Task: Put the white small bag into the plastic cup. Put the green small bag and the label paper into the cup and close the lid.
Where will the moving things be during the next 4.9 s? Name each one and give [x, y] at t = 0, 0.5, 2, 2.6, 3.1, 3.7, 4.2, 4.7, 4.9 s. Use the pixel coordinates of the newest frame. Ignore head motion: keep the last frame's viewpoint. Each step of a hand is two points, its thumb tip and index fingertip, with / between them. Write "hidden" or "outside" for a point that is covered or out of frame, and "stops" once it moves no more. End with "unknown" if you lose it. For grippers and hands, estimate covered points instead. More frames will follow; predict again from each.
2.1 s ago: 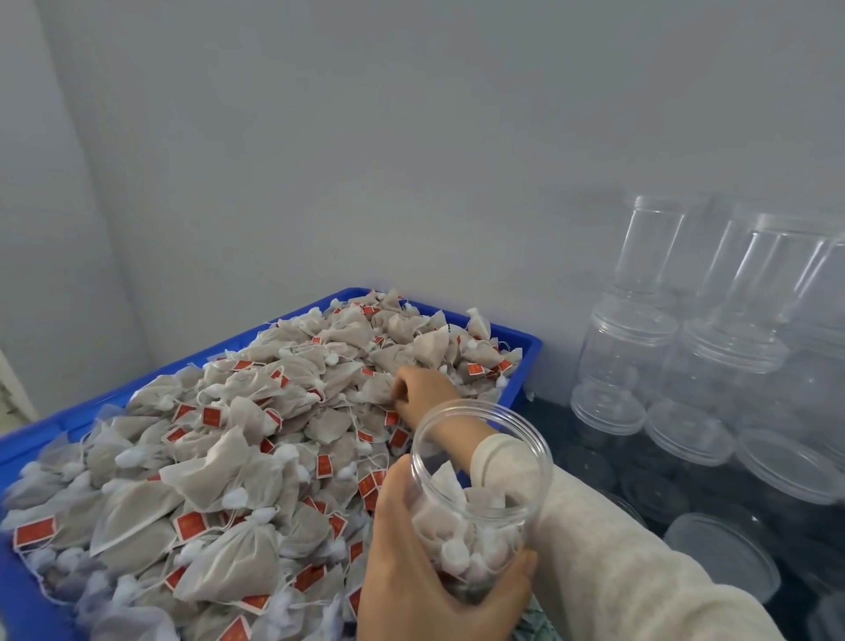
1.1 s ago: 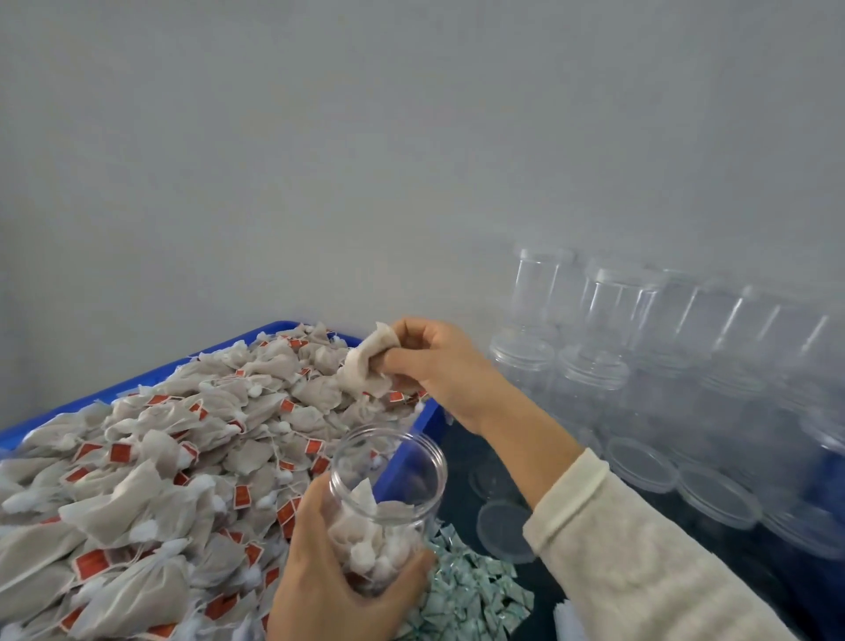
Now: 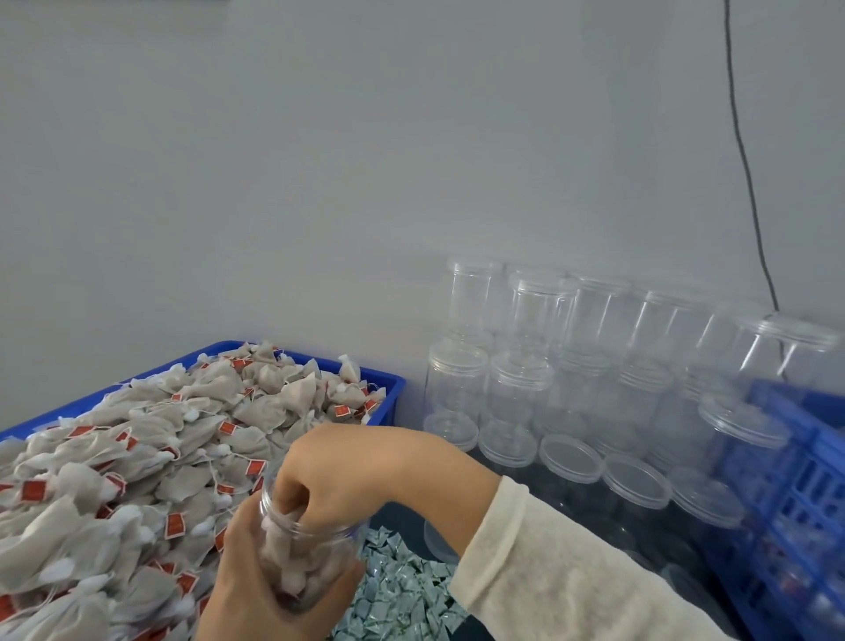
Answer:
clear plastic cup: [309, 549] [311, 558] [318, 547] [318, 522] [362, 578] outside outside outside outside
white tea bag: [301, 535] [307, 548] [313, 549] [314, 553] [360, 608] outside outside outside outside
small green packet: hidden hidden hidden hidden hidden [462, 581] outside outside outside
left hand: [363, 589]/[298, 494] [361, 584]/[281, 475] [367, 597]/[272, 487] [368, 587]/[276, 486] outside/[339, 541] outside outside outside outside
right hand: [296, 506]/[307, 526] [286, 509]/[319, 515] [314, 515]/[317, 547] [456, 583]/[459, 593] [448, 593]/[466, 608] [459, 584]/[462, 585] outside outside outside

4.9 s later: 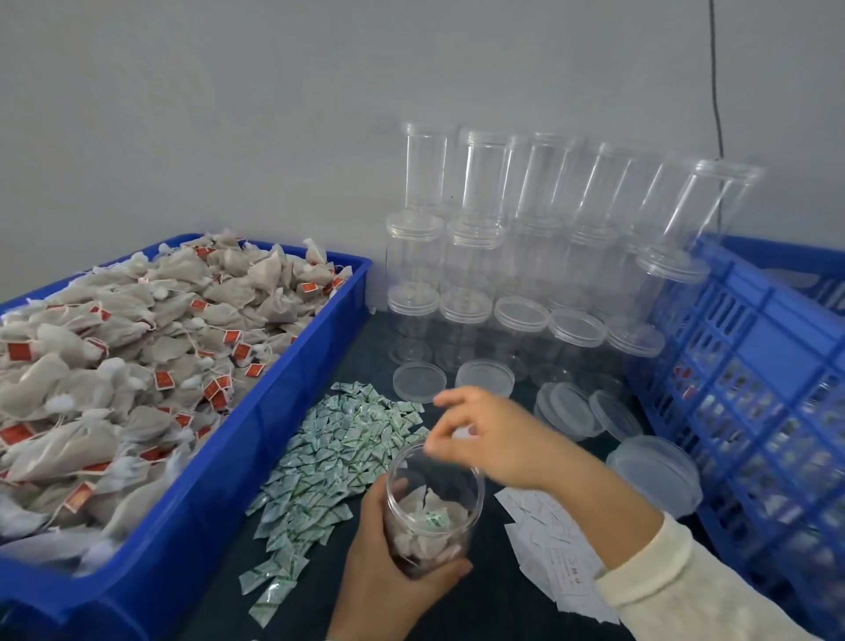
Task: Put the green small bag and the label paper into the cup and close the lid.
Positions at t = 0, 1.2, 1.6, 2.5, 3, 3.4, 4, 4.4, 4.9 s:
white label paper: hidden [465, 434] [465, 434] [465, 434] [465, 436] [476, 437] [480, 438] [480, 439] [485, 387]
right hand: [420, 448]/[419, 454] [476, 443]/[467, 432] [474, 444]/[466, 430] [483, 431]/[486, 436] [475, 454]/[474, 448] [478, 429]/[473, 430] [490, 424]/[476, 412] [481, 434]/[482, 431] [499, 383]/[487, 375]

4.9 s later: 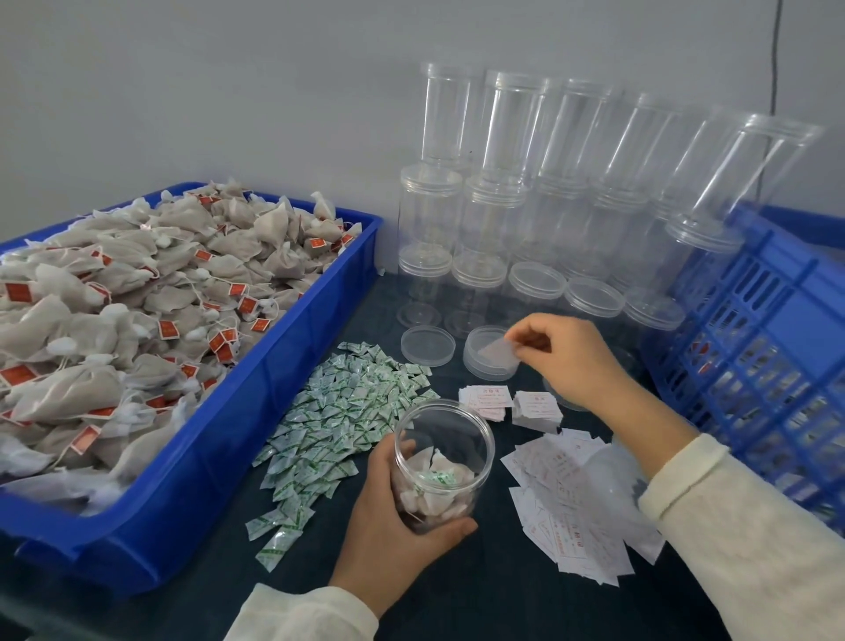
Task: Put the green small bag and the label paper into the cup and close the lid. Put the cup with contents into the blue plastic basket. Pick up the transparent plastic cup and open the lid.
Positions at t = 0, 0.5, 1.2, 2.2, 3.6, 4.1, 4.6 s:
clear plastic cup: [441, 469] [436, 469] [434, 475] [505, 448] outside outside outside
white label paper: [498, 352] [432, 442] [423, 469] [514, 432] hidden hidden hidden
left hand: [480, 539]/[419, 433] [482, 538]/[421, 434] [481, 536]/[421, 434] [544, 523]/[501, 392] unknown
right hand: [512, 348]/[501, 339] [458, 438]/[459, 445] [457, 462]/[435, 488] [503, 473]/[461, 366] outside unknown

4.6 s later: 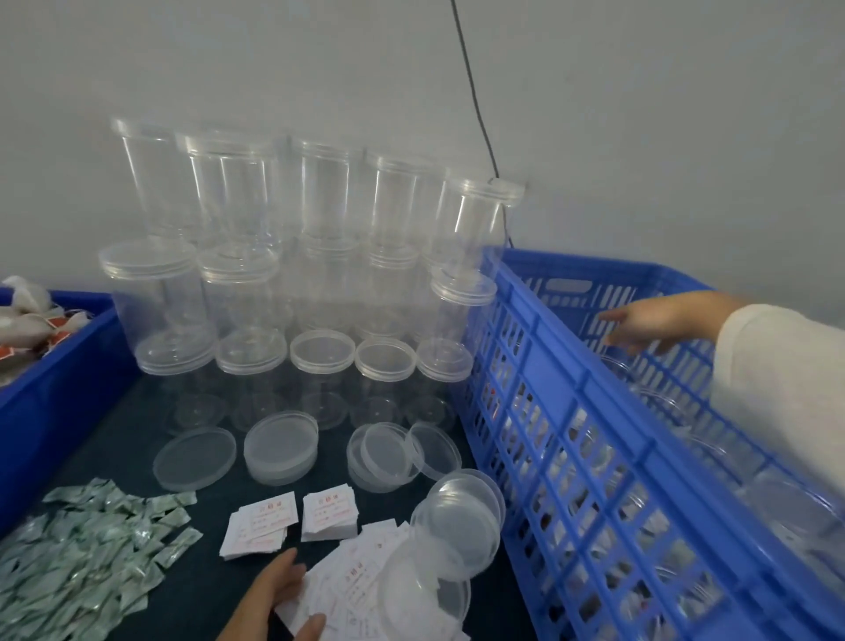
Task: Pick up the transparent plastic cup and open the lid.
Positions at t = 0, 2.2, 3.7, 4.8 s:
clear plastic cup: [234, 193] hidden [221, 611] outside
clear plastic screw lid: [227, 141] hidden [254, 578] outside

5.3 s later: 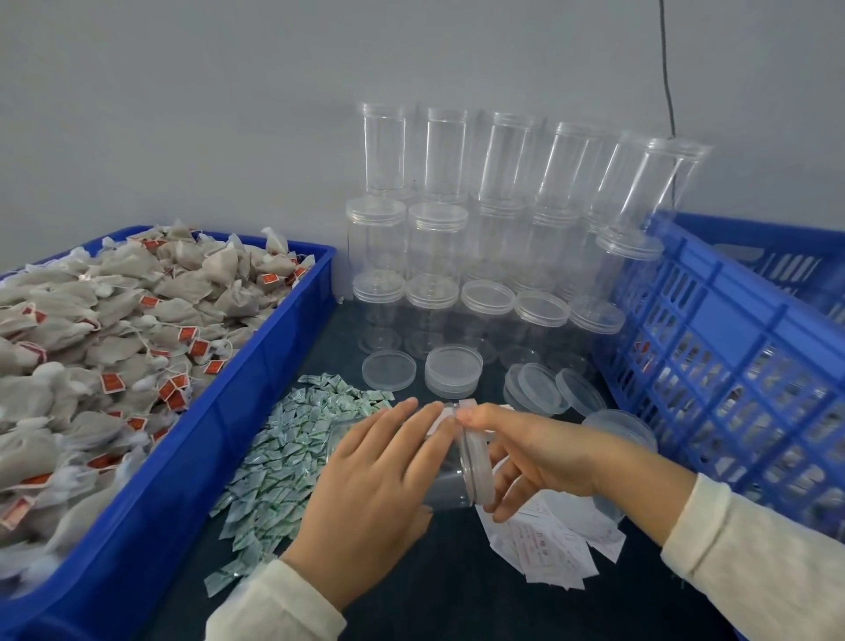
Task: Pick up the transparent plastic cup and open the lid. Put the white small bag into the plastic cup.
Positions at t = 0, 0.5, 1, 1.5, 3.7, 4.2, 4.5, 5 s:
clear plastic cup: [409, 465] [426, 479] [419, 514] [413, 506] [200, 409] [166, 422] [160, 422] [196, 422]
clear plastic screw lid: [475, 456] [477, 455] [479, 480] [471, 353] hidden hidden hidden hidden
left hand: [414, 514]/[446, 421] [442, 547]/[447, 421] [451, 563]/[446, 438] [434, 546]/[416, 424] [263, 441]/[162, 359] [219, 441]/[132, 371] [214, 439]/[126, 377] [247, 444]/[155, 361]
right hand: [450, 414]/[442, 450] [465, 469]/[440, 417] [486, 521]/[432, 435] [465, 391]/[437, 302] [180, 366]/[194, 354] unknown

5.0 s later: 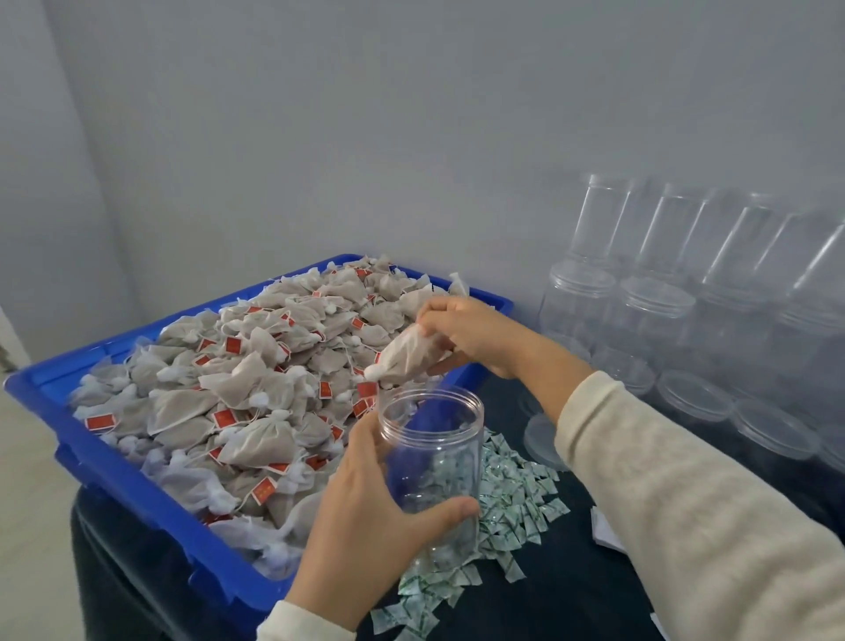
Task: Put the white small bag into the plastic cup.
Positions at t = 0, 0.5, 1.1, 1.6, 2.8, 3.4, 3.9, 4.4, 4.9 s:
clear plastic cup: [433, 473] [447, 463] [453, 470] [456, 472] [438, 452] [443, 444] [450, 451] [446, 463] [453, 472]
white tea bag: [409, 354] [467, 343] [442, 470] [450, 526] [439, 492] [443, 488] [447, 497] hidden hidden
white tea bag: hidden hidden hidden hidden hidden [414, 368] [449, 313] [454, 369] [448, 471]
left hand: [488, 519]/[398, 399] [498, 502]/[417, 395] [502, 523]/[422, 397] [498, 525]/[440, 414] [442, 425]/[406, 378] [510, 478]/[433, 391] [512, 497]/[436, 402] [501, 492]/[416, 408] [509, 512]/[429, 402]
right hand: [417, 328]/[414, 337] [472, 309]/[473, 313] [427, 457]/[427, 457] [440, 453]/[439, 468] [405, 365]/[402, 363] [399, 369]/[409, 365] [439, 296]/[443, 291] [435, 355]/[449, 347] [433, 436]/[441, 446]

